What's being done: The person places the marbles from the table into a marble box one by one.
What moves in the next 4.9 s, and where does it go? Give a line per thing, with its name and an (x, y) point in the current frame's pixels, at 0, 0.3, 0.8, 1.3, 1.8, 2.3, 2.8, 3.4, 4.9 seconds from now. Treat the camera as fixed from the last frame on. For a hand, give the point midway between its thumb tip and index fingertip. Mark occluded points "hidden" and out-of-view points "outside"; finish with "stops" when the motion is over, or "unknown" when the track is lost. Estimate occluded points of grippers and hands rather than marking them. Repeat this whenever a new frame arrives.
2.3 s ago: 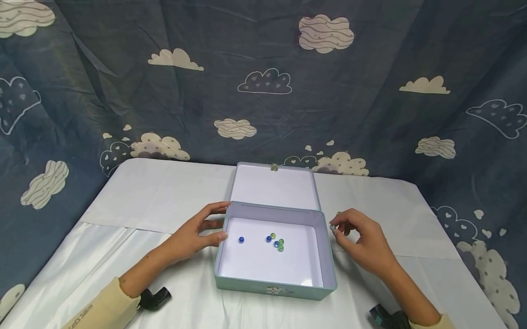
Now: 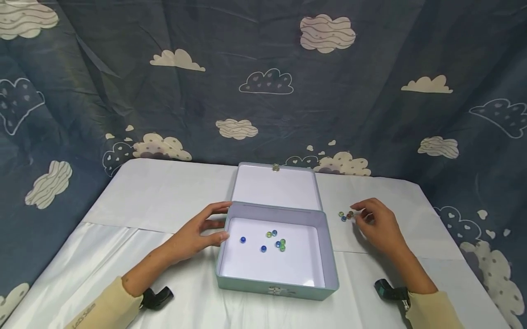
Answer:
smoky glass marble: (351, 214) (351, 214) (355, 216) (353, 213) (338, 217) (331, 222) (329, 225) (329, 227) (285, 236)
right hand: (361, 212) (360, 212) (362, 215) (358, 212) (344, 217) (338, 223) (335, 226) (335, 226) (352, 212)

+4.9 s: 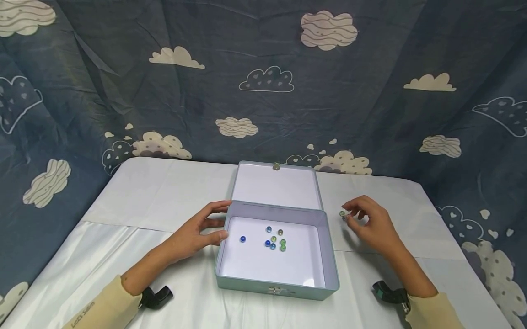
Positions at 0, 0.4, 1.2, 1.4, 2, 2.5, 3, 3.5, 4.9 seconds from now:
red glass marble: (349, 219) (349, 219) (351, 221) (351, 220) (340, 216) (330, 222) (271, 235) stops
right hand: (353, 211) (356, 215) (359, 220) (360, 219) (348, 216) (338, 221) (335, 223) (341, 220) (353, 219)

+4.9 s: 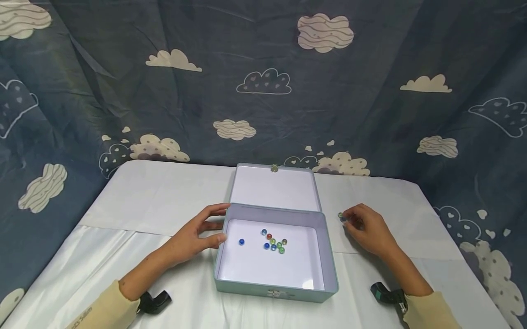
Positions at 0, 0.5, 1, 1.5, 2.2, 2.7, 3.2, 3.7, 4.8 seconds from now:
blue glass marble: (343, 219) (341, 223) (338, 221) (335, 222) (327, 225) (325, 227) (287, 242) stops
right hand: (352, 220) (349, 222) (345, 219) (340, 220) (332, 224) (331, 227) (335, 224) (345, 215) (348, 225)

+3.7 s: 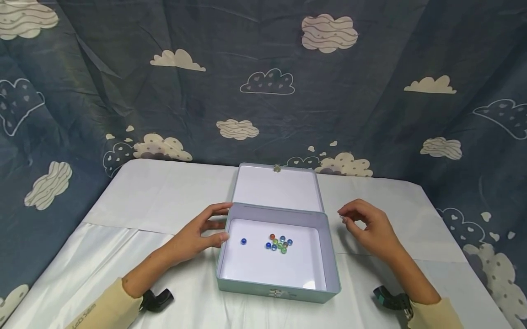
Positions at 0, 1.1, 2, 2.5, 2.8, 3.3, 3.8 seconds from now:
yellow-green glass marble: (343, 216) (342, 224) (338, 222) (332, 228) (330, 228) (330, 230) (299, 244)
right hand: (348, 215) (350, 226) (344, 221) (337, 226) (335, 228) stops

